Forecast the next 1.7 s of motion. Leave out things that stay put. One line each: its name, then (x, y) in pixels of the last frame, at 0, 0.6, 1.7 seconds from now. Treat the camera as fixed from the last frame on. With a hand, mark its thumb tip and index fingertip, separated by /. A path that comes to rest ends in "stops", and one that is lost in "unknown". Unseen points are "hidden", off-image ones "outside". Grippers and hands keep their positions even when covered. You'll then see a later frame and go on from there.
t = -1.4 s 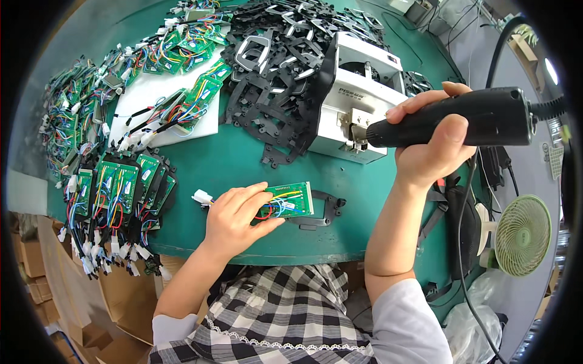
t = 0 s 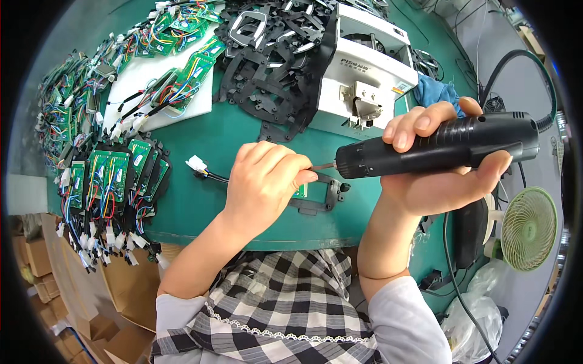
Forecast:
black electric screwdriver: (437, 147) (425, 149) (437, 160)
green circuit board with colored wires: (278, 185) hidden (307, 191)
left hand: (311, 177)/(300, 168) (318, 197)/(304, 173) (292, 205)/(300, 179)
right hand: (510, 170)/(467, 92) (499, 164)/(448, 94) (474, 175)/(435, 118)

